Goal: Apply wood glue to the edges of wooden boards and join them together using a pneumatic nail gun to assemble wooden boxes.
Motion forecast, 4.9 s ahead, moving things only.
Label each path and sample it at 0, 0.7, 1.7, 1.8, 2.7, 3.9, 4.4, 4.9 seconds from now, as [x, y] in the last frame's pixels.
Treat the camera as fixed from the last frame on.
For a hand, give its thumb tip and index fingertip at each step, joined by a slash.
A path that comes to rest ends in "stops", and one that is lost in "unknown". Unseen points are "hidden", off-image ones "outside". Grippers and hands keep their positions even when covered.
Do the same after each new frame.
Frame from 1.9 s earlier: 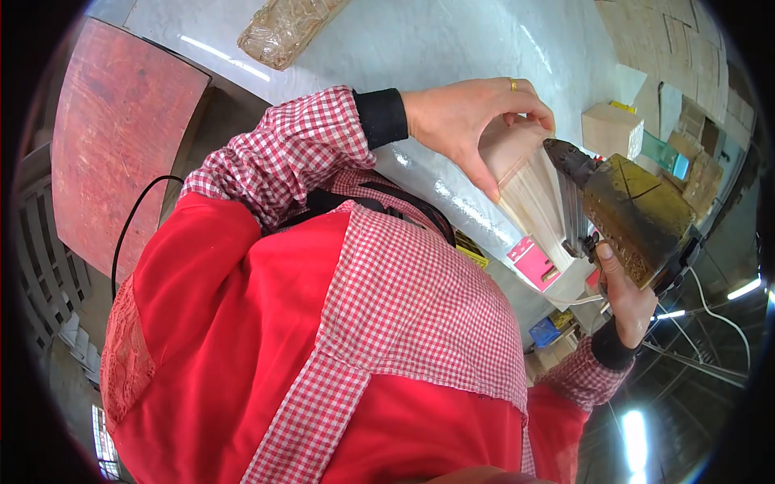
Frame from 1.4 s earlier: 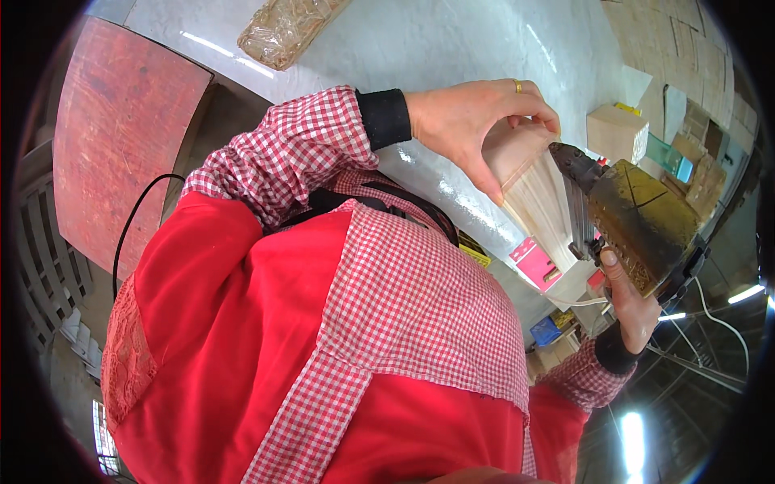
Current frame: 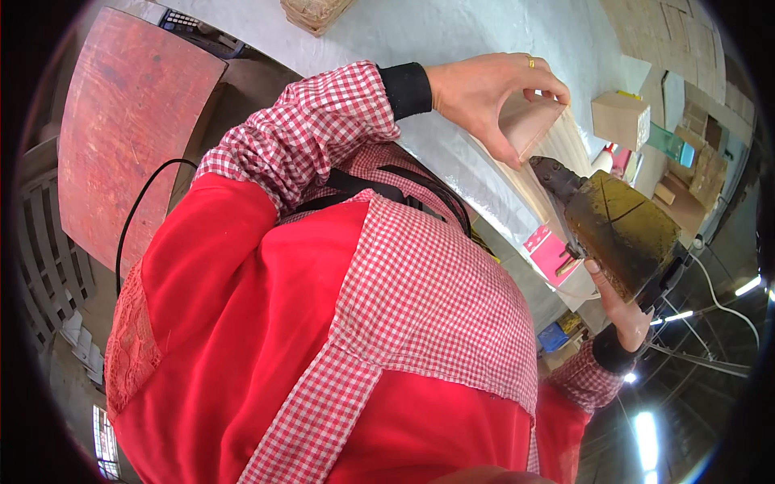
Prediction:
rectangular wooden box frame: [545, 148] [542, 153] [556, 90] [551, 86] [533, 82] [520, 75] stops
yellow pneumatic nail gun: [615, 230] [619, 238] [566, 218] [565, 215] [577, 233] stops
white glue bottle with red nozzle: [603, 162] [603, 162] [603, 162] [603, 162] [620, 188] [532, 93] [536, 96] [555, 77]
left hand: [509, 158]/[564, 104] [505, 151]/[562, 97] [501, 97]/[524, 89] [499, 91]/[512, 83] [504, 136]/[537, 134] [464, 153]/[486, 145] stops
right hand: [593, 270]/[610, 246] [595, 268]/[615, 252] [557, 229]/[574, 230] [572, 223]/[585, 226] [619, 196]/[624, 197] [545, 106]/[566, 89] [544, 107]/[584, 89] [564, 82]/[598, 74]

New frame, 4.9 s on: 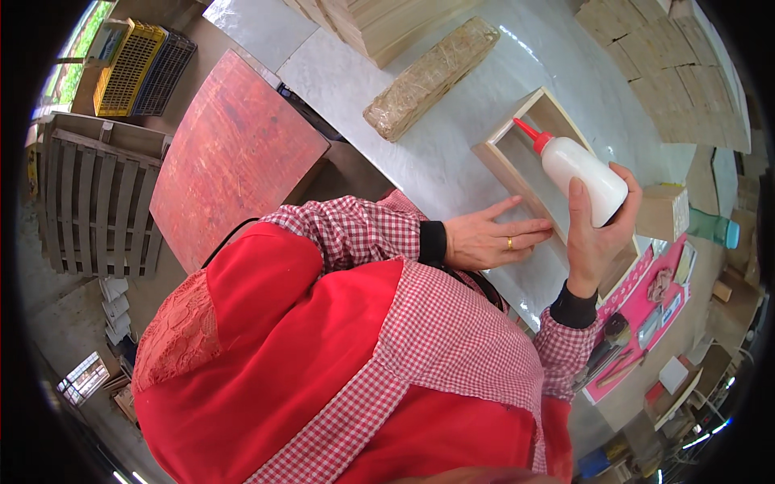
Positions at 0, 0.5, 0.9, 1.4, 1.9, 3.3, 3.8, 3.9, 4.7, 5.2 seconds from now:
white glue bottle with red nozzle: [581, 178] [601, 151] [615, 174] [636, 236] [644, 286] [609, 324] [556, 199] [558, 201] [604, 277] [614, 327]
right hand: [577, 180]/[612, 166] [591, 149]/[628, 145] [612, 171]/[640, 169] [633, 234]/[658, 237] [644, 283]/[661, 289] [609, 326]/[626, 323] [556, 198]/[584, 189] [560, 199]/[588, 191] [608, 275]/[628, 270] [619, 326]/[632, 324]

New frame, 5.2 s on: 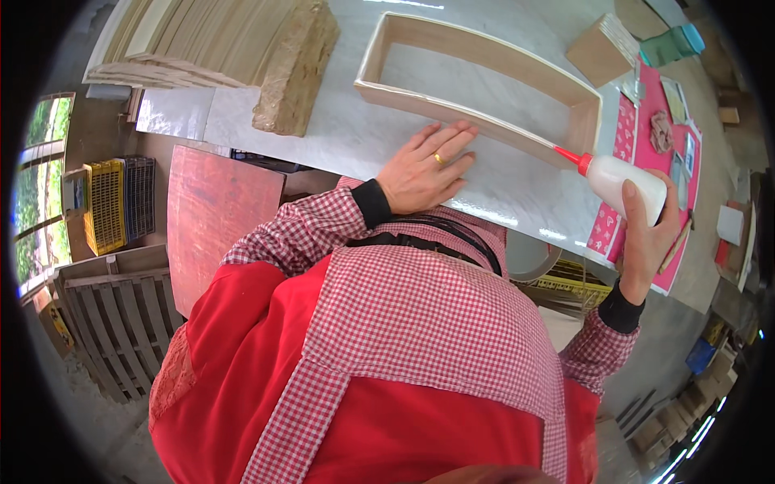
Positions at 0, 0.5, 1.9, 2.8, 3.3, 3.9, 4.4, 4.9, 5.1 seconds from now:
white glue bottle with red nozzle: [624, 188] [645, 208] [637, 127] stops
thin plywood panel: hidden hidden hidden hidden hidden [549, 328] [554, 323] [551, 327] [576, 362]
left hand: [458, 181]/[470, 160] [454, 181]/[466, 158] [462, 174]/[492, 157] [479, 129]/[513, 104] [462, 153]/[487, 112] [472, 137]/[517, 95] [449, 145]/[483, 102] [452, 154]/[486, 112] [434, 155]/[452, 115]
right hand: [628, 183]/[644, 175] [652, 204]/[664, 198] [624, 129]/[612, 115] [589, 145]/[588, 113] [654, 141]/[654, 143] [603, 327]/[603, 343] [540, 306]/[537, 340] [544, 317]/[538, 347] [586, 346]/[592, 364]

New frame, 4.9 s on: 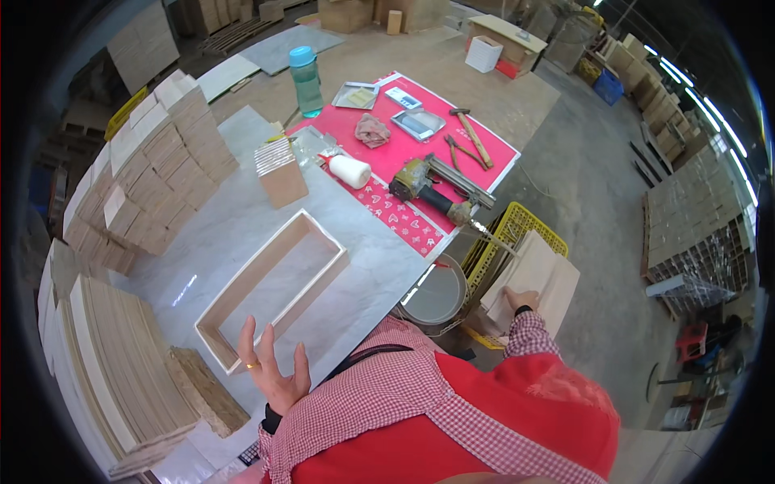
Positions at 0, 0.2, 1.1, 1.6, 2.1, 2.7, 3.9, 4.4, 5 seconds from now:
rectangular wooden box frame: [271, 288] [271, 288] [286, 326] [280, 331] [282, 339] [287, 330] [295, 308] stops
yellow pneumatic nail gun: [419, 183] [419, 183] [419, 183] [419, 183] [419, 183] [419, 183] [407, 183] [424, 150] [373, 200]
thin plywood panel: [521, 278] [560, 258] [255, 299] [253, 310] [255, 315] [264, 301] [244, 302] stops
left hand: [294, 351]/[266, 326] [287, 364]/[260, 347] [237, 382]/[224, 378] [230, 386]/[223, 384] [229, 389]/[222, 387] [231, 386]/[223, 385] [242, 376]/[218, 370] [322, 279]/[291, 249] [323, 262]/[302, 240]
right hand: [504, 288]/[534, 296] [542, 251]/[564, 243] [316, 261]/[240, 249] [313, 269]/[240, 258] [315, 275]/[246, 264] [358, 239]/[355, 232] [412, 210]/[411, 183] [441, 182]/[444, 172] [381, 225]/[388, 216]

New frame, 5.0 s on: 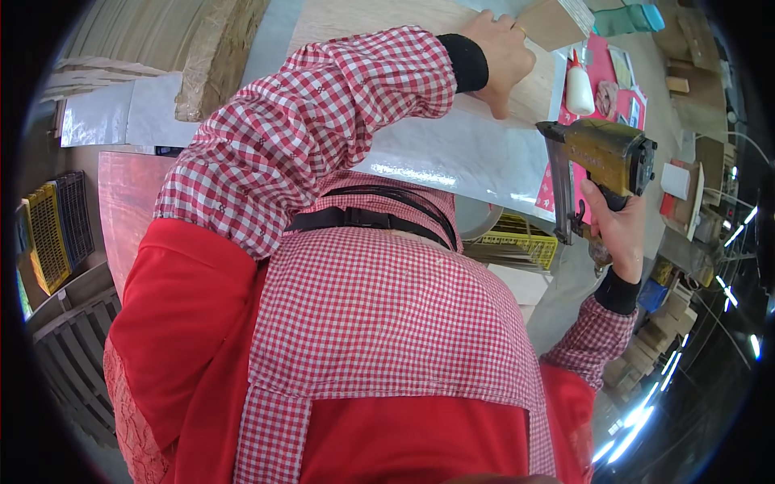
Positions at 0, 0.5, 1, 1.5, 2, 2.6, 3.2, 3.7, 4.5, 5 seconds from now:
rectangular wooden box frame: [478, 109] [478, 109] [454, 98] [460, 96] [418, 89] [393, 72] [364, 56] [427, 62] [430, 92] [429, 93]
yellow pneumatic nail gun: [603, 157] [601, 157] [581, 144] [586, 148] [579, 145] [506, 113] [504, 144] [588, 206] [591, 189] [592, 182]
thin plywood panel: [406, 18] [406, 18] [464, 61] [469, 64] [435, 55] [414, 49] [372, 41] [466, 31] [477, 73] [476, 78]
left hand: [495, 102]/[507, 66] [477, 101]/[494, 57] [407, 101]/[421, 33] [415, 98]/[428, 33] [366, 76]/[382, 19] [355, 94]/[376, 33] [354, 182]/[311, 82] outside outside outside
right hand: [588, 177]/[590, 178] [579, 179]/[582, 182] [562, 173]/[567, 165] [565, 175]/[568, 174] [553, 175]/[559, 172] [469, 164]/[486, 132] [479, 196]/[500, 153] [564, 239]/[582, 213] [566, 219]/[578, 204] [567, 213]/[570, 207]

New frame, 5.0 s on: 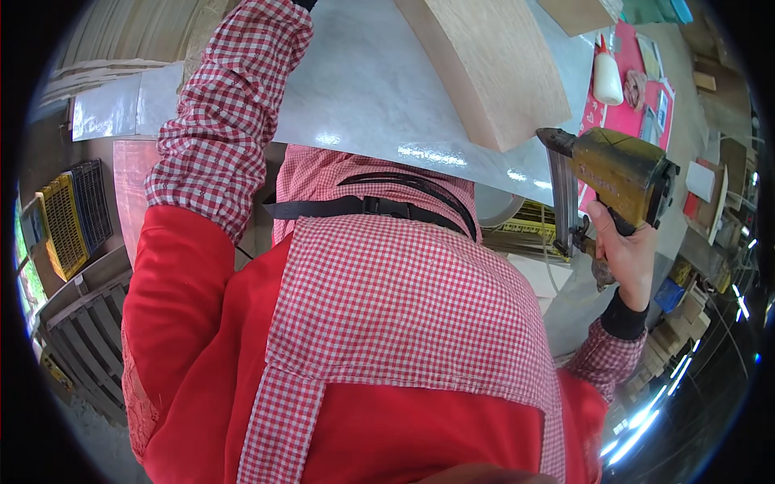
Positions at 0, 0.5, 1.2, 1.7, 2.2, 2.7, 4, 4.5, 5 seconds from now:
rectangular wooden box frame: [451, 75] [451, 95] hidden hidden hidden [387, 99] [413, 91] [410, 92] [414, 41]
yellow pneumatic nail gun: [618, 175] [639, 182] [643, 183] [622, 187] [619, 185] [582, 189] [537, 89] [540, 83] [705, 172]
thin plywood panel: [499, 60] [466, 44] [480, 81] [503, 83] [502, 82] [475, 76] [448, 47] [446, 46] hidden
left hand: outside [341, 26]/[306, 19] [397, 125]/[405, 56] [442, 129]/[449, 64] [448, 126]/[453, 63] [399, 142]/[373, 34] [419, 143]/[376, 29] [418, 144]/[377, 30] [284, 87]/[332, 83]
right hand: [591, 206]/[594, 200] [611, 203]/[617, 199] [620, 200]/[619, 208] [596, 209]/[602, 205] [591, 207]/[594, 205] [540, 232]/[555, 204] [499, 153]/[519, 144] [509, 145]/[527, 133] [667, 193]/[671, 193]

